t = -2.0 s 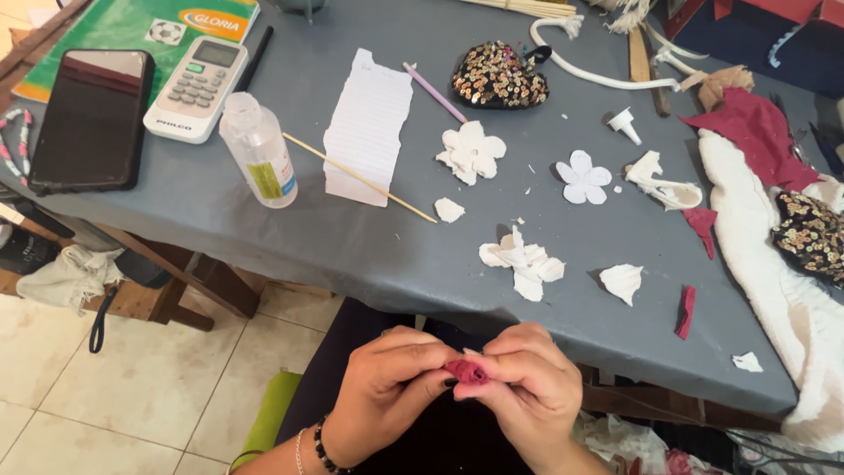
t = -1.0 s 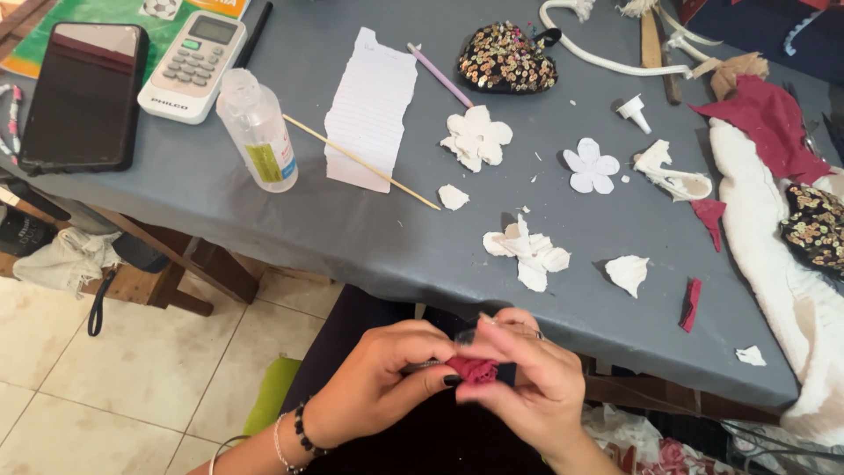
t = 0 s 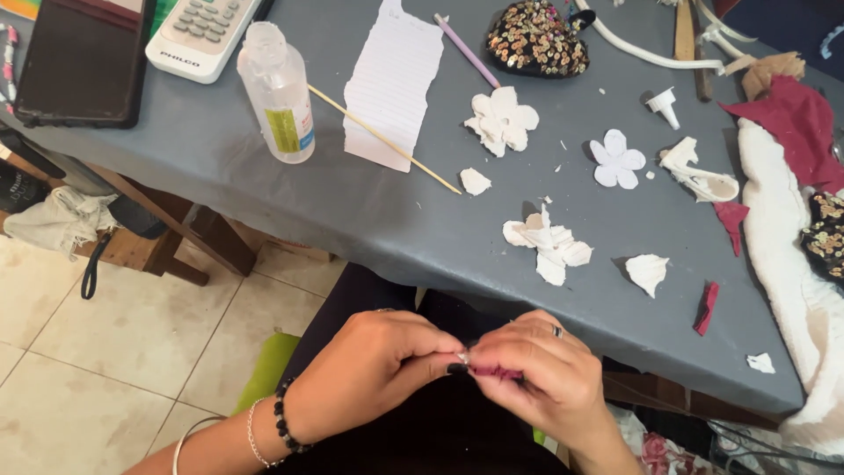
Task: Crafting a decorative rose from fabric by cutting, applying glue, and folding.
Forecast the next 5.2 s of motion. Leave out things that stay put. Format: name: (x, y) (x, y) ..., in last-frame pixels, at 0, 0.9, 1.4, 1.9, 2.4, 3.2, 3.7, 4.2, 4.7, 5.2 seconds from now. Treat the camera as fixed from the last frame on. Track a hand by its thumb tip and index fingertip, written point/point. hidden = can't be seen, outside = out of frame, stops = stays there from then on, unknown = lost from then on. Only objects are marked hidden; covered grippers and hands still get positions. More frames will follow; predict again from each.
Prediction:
red fabric rose on white stem: (491, 369) hidden hidden hidden (393, 285) (418, 293) (503, 298) (436, 313) (325, 250) (342, 167)
clear plastic glue bottle: (277, 95) (277, 95) (277, 95) (277, 95) (277, 95) (277, 95) (277, 95) (277, 95) (277, 95) (300, 116)
white five-petal fabric flower: (504, 119) (504, 119) (504, 119) (504, 119) (500, 127) (475, 167) stops
crumpled white fabric flower: (551, 240) (551, 240) (551, 240) (551, 240) (551, 240) (551, 240) (575, 223) (521, 184) stops
left hand: (458, 362)/(461, 364) (458, 391)/(461, 383) (449, 387)/(446, 397) (471, 351)/(451, 365) (388, 288)/(394, 292) (429, 296)/(431, 290) (502, 307)/(519, 292) (435, 321)/(450, 308) (305, 259)/(318, 245) (326, 186)/(331, 175)
right hand: (464, 363)/(474, 361) (489, 402)/(478, 384) (485, 390)/(462, 373) (510, 361)/(514, 379) (525, 118)/(536, 121) (565, 235)/(552, 224) (604, 212)/(578, 203) (594, 187)/(577, 173) (388, 151)/(393, 126) (402, 148)/(390, 134)

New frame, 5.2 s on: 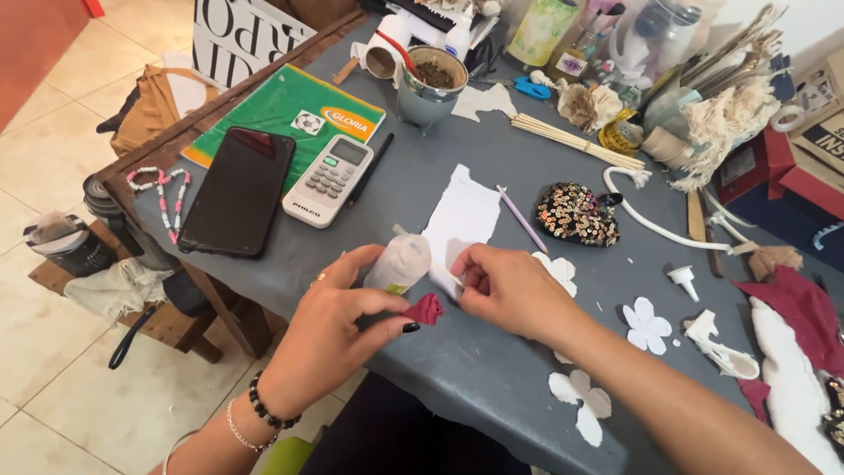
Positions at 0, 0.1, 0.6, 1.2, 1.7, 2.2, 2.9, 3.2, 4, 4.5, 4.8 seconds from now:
red fabric rose on white stem: (423, 310) (427, 316) (474, 305) (476, 301) (486, 315) (496, 347) (548, 468) outside outside outside outside
clear plastic glue bottle: (398, 267) (401, 270) (454, 249) (467, 246) (481, 263) (502, 307) (600, 458) outside outside outside outside
wooden skewer: (446, 276) (450, 256) (469, 256) (463, 229) (609, 233) (629, 327) (611, 437) (641, 445) (676, 474) (659, 411) (673, 452)
torn lined paper: (463, 222) (469, 219) (490, 204) (478, 211) stops
left hand: (408, 325)/(412, 315) (408, 329)/(414, 317) (461, 319)/(471, 304) (460, 315)/(463, 301) (464, 320)/(468, 317) (472, 344)/(475, 341) (521, 418)/(489, 434) (526, 437)/(504, 438) (547, 433)/(510, 430) (559, 437)/(565, 423) (574, 449)/(592, 433)
right hand: (470, 295)/(459, 280) (481, 288)/(465, 278) (486, 267)/(472, 236) (502, 245)/(501, 216) (713, 246)/(698, 230) (740, 366)/(722, 355) outside outside outside (697, 439)/(723, 474) outside/(686, 461)

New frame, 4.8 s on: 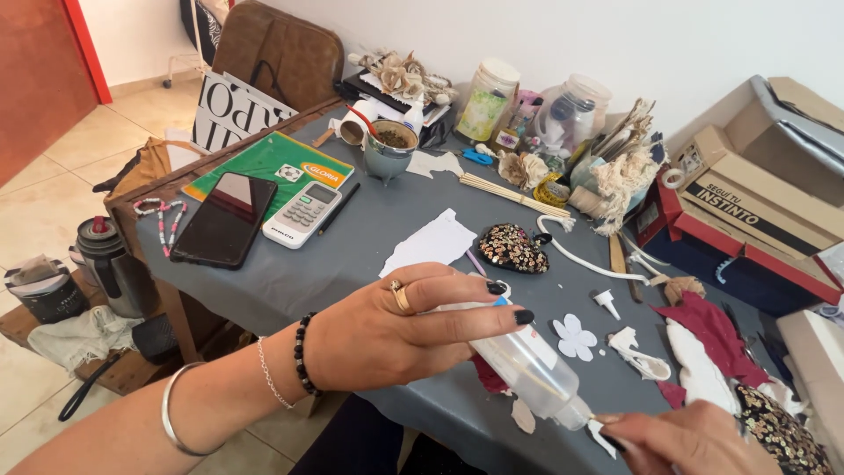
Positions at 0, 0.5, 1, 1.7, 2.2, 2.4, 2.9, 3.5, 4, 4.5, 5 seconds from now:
red fabric rose on white stem: (489, 377) (477, 344) (451, 327) (444, 337) (442, 332) stops
clear plastic glue bottle: (530, 368) (503, 326) (468, 302) (457, 310) (456, 304) (456, 303) (456, 306) (457, 304) (454, 304) (457, 308) (452, 302)
wooden skewer: (589, 417) (583, 386) (544, 353) (518, 351) (522, 341) (522, 343) (522, 353) (520, 347) (514, 350) (532, 351) (524, 347)
left hand: (471, 339)/(487, 334) (457, 316)/(444, 327) (443, 319)/(430, 316) (433, 318)/(424, 326) (432, 321)/(422, 320) (434, 320)/(421, 320) (434, 319)/(418, 322) (431, 315)/(414, 323) (424, 306)/(411, 325) (430, 314)/(418, 326) (429, 316)/(421, 324)
right hand: (621, 445)/(594, 414) (601, 403)/(601, 396) (589, 391)/(571, 368) (542, 366)/(541, 352) (546, 361)/(556, 354) (550, 352)/(549, 355) (554, 365)/(545, 350) (537, 371)/(549, 353) (533, 363)/(540, 346) (562, 367)/(555, 359) (557, 365)/(553, 352)

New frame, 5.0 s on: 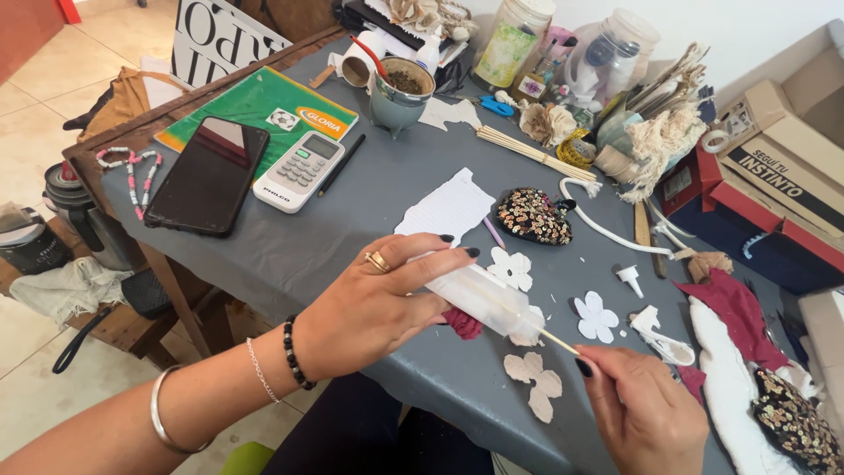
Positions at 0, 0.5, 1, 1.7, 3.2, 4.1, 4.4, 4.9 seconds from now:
red fabric rose on white stem: (463, 323) (430, 299) (406, 287) (414, 322) (522, 348) (537, 398) (544, 418) (548, 441)
clear plastic glue bottle: (483, 298) (442, 271) (397, 245) (393, 252) stops
wooden skewer: (554, 339) (552, 325) (515, 248) (565, 286) (562, 390) (607, 397) (599, 406) (598, 401)
left hand: (451, 306)/(441, 315) (413, 288)/(418, 292) (388, 302)/(395, 292) (402, 343)/(416, 343) (509, 382)/(516, 374) (492, 384)/(497, 371) (505, 396)/(491, 397) (489, 390)/(494, 417)
right hand: (591, 362)/(588, 348) (619, 369)/(611, 351) (571, 296)/(549, 287) (597, 346)/(585, 332) (610, 420)/(608, 414) (695, 424)/(698, 424) (694, 402)/(684, 403) (674, 383)/(668, 382)

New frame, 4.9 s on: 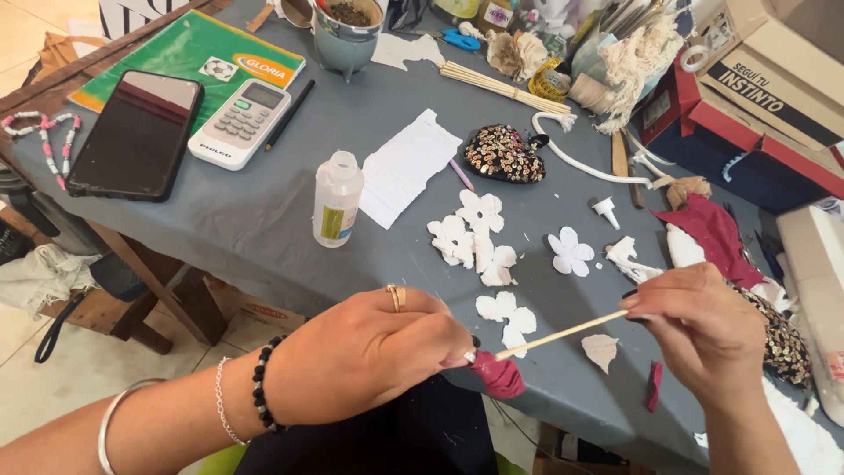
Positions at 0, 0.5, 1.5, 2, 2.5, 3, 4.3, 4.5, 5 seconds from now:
red fabric rose on white stem: (497, 375) (524, 388) (496, 271) (481, 276) (463, 283) (328, 320) (395, 307) (446, 369) (515, 419)
wooden skewer: (562, 332) (535, 333) (525, 304) (522, 310) (509, 318) (512, 255) (397, 231) stops
white three-petal fabric piece: (508, 319) (508, 319) (508, 319) (508, 319) (508, 319) (508, 319) (508, 319) (514, 316) (548, 327)
left hand: (437, 331)/(441, 357) (471, 355)/(433, 345) (462, 298)/(471, 287) (466, 317)/(474, 308) (442, 317)/(453, 314) (322, 346)/(343, 326) (397, 319)/(402, 296) (435, 356)/(441, 343) (495, 401)/(503, 394)
right hand: (636, 307)/(630, 307) (594, 316)/(583, 314) (587, 331)/(585, 327) (577, 327)/(573, 324) (565, 331)/(562, 325) (545, 271)/(539, 263) (483, 258)/(484, 253) (509, 308)/(518, 296) (569, 326)/(545, 308)

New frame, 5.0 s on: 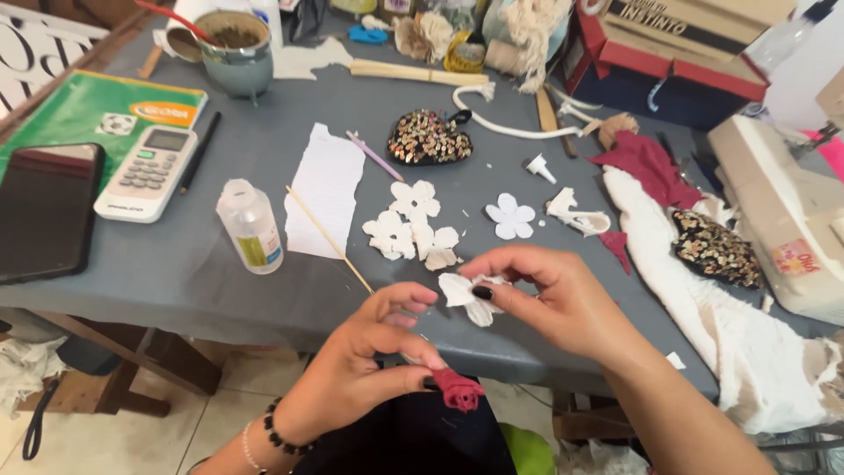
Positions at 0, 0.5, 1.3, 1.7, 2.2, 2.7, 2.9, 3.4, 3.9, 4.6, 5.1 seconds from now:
red fabric rose on white stem: (456, 389) (480, 437) (485, 428) (454, 405) (458, 385) (455, 379) (457, 380) (462, 384) (469, 416) (464, 415) hidden
white three-petal fabric piece: (471, 296) (472, 361) (492, 355) (497, 366) (453, 359) (454, 354) (453, 352) (454, 358) (457, 392) (441, 401) (431, 397)
left hand: (435, 377)/(440, 369) (455, 412)/(463, 401) (463, 415)/(464, 410) (440, 395)/(441, 389) (443, 383)/(442, 373) (436, 375)/(434, 370) (436, 376)/(434, 365) (433, 375)/(429, 370) (429, 392)/(429, 388) (427, 394)/(425, 388) (420, 389)/(423, 383)
right hand: (490, 289)/(467, 278) (486, 337)/(475, 320) (494, 360)/(510, 329) (499, 383)/(496, 347) (463, 394)/(456, 341) (462, 395)/(471, 328) (472, 378)/(484, 323) (479, 388)/(492, 349) (503, 393)/(506, 348) (453, 392)/(427, 369) (449, 379)/(398, 371)

